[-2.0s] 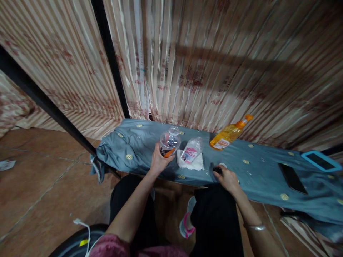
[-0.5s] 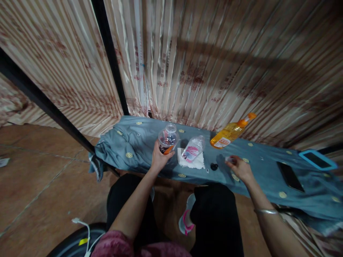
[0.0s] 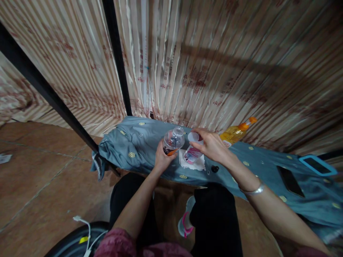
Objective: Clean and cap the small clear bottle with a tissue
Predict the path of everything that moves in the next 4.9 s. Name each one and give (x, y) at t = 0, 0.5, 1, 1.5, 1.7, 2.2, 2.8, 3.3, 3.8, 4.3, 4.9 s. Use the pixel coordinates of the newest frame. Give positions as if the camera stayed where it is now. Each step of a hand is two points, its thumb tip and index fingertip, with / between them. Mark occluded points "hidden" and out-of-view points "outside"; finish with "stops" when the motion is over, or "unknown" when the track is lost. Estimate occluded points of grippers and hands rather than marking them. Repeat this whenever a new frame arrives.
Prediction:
clear bottle with orange and dark label: (173, 142) (175, 142) (174, 143) (174, 144) (174, 144) (173, 144) (170, 140) (165, 130) (164, 129) (163, 130) (165, 133)
white bottle cap: (193, 137) (186, 132) (182, 133) (182, 133) (182, 133) (180, 133) (176, 128) (168, 117) stops
black bottle cap: (215, 168) (215, 168) (215, 168) (215, 168) (215, 168) (215, 168) (215, 168) (215, 168) (215, 168) (216, 168) (221, 147)
left hand: (177, 154)/(166, 139) (177, 154)/(168, 140) (177, 155)/(168, 140) (177, 155)/(168, 140) (177, 154)/(168, 140) (176, 155)/(168, 140) (174, 151)/(164, 137) (171, 140)/(162, 130) (170, 139)/(159, 127) (170, 141)/(155, 126) (197, 159)/(188, 137)
right hand: (188, 142)/(189, 134) (184, 138)/(182, 129) (183, 139)/(180, 134) (179, 138)/(186, 134) (178, 138)/(181, 131) (176, 138)/(179, 131) (176, 132)/(181, 127) (216, 165)/(214, 164) (217, 173)/(220, 171) (211, 168)/(215, 164) (214, 150)/(216, 144)

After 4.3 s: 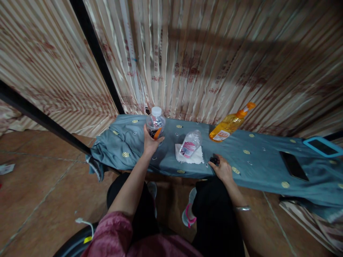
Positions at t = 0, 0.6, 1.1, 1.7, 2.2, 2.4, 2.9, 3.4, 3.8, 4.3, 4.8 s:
black bottle cap: (214, 160) (215, 138) (199, 131) stops
left hand: (164, 137)/(147, 123) (192, 153)/(182, 131) (198, 149)/(192, 133) stops
right hand: (209, 160)/(213, 155) (209, 143)/(211, 136) (196, 138)/(194, 132) (194, 137)/(196, 130) (195, 138)/(196, 131) (194, 136)/(199, 132) (194, 137)/(195, 130) (195, 137)/(198, 132) (195, 137)/(200, 132) (195, 137)/(196, 131) (194, 137)/(195, 130)

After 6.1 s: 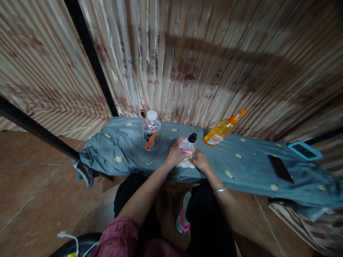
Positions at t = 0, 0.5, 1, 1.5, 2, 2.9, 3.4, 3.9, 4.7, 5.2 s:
white tissue: (186, 163) (194, 157) (187, 143) (185, 144) (185, 148) (198, 152) (192, 139) (196, 147) (195, 152) (194, 147)
left hand: (190, 155)/(186, 139) (188, 151)/(182, 139) (187, 151)/(183, 140) (185, 155)/(186, 145) (191, 153)/(184, 141) (191, 154)/(184, 142) (191, 155)/(179, 137) (189, 154)/(177, 136) (184, 155)/(182, 140) (189, 155)/(179, 137)
right hand: (186, 156)/(189, 151) (196, 151)/(198, 149) (187, 140)/(191, 134) (182, 140)/(185, 136) (185, 142)/(187, 137) (192, 142)/(190, 142) (184, 132)/(183, 136) (191, 139)/(191, 139) (186, 147)/(188, 145) (189, 141)/(188, 140)

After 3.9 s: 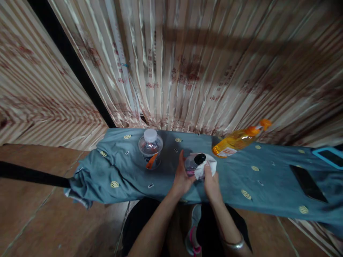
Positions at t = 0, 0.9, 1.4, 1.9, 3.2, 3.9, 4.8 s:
black bottle cap: (200, 158) (201, 158) (201, 157) (202, 159) (196, 153) (205, 158) (207, 158)
small clear bottle with pink label: (193, 165) (195, 168) (196, 167) (195, 168) (191, 164) (197, 169) (200, 168)
white tissue: (206, 166) (206, 171) (204, 162) (206, 168) (205, 161) (207, 170) (213, 168)
left hand: (199, 176)/(183, 151) (192, 175)/(189, 156) (199, 176)/(186, 153) (198, 173)/(187, 156) (195, 167)/(189, 157) (194, 176)/(191, 158) (203, 176)/(195, 156)
right hand: (201, 160)/(200, 156) (195, 167)/(196, 162) (197, 157)/(196, 154) (200, 165)/(199, 157) (197, 160)/(196, 154) (198, 167)/(198, 163) (204, 170)/(203, 162)

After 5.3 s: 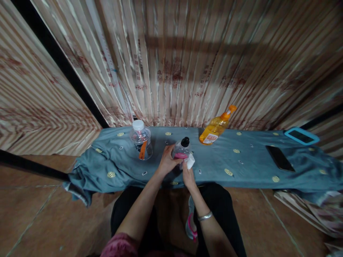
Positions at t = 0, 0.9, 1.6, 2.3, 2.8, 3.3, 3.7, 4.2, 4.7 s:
clear bottle with orange and dark label: (141, 142) (141, 142) (141, 142) (141, 142) (141, 142) (141, 142) (141, 139) (155, 148) (157, 145)
white bottle cap: (138, 125) (138, 125) (138, 125) (138, 125) (138, 125) (138, 125) (139, 125) (157, 134) (160, 133)
black bottle cap: (185, 142) (173, 136) (209, 136) (220, 133) (225, 132) stops
small clear bottle with pink label: (181, 151) (172, 148) (202, 146) (210, 145) (215, 144) stops
white tissue: (189, 161) (183, 164) (182, 163) (182, 163) (189, 162) (183, 163) (175, 161) (164, 141) (166, 142)
left hand: (181, 160)/(178, 146) (177, 152)/(169, 143) (203, 155)/(197, 142) (209, 166)/(203, 147) (194, 164)/(191, 151) (144, 155)/(137, 149) (151, 143)/(131, 132) (161, 157)/(153, 143) (165, 156)/(156, 141)
right hand: (181, 158)/(183, 154) (184, 158)/(187, 156) (194, 153)/(197, 150) unknown

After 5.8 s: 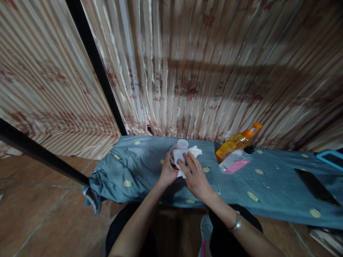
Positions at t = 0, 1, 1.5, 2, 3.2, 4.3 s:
clear bottle with orange and dark label: (175, 158) (171, 158) (172, 159) (170, 158) (164, 159) (157, 149)
white bottle cap: (183, 144) (173, 143) (174, 145) (172, 141) (161, 134) (156, 133)
white tissue: (186, 157) (181, 160) (183, 158) (177, 175) (175, 170) (172, 170)
left hand: (184, 165)/(178, 154) (176, 166)/(164, 147) (177, 169)/(167, 154) (176, 167)/(165, 153) (167, 158)/(161, 151) (163, 153)/(150, 142)
right hand: (178, 172)/(177, 161) (176, 150)/(175, 149) (180, 152)/(178, 151) (175, 164)/(175, 161) (169, 158)/(168, 157) (167, 178)/(169, 169)

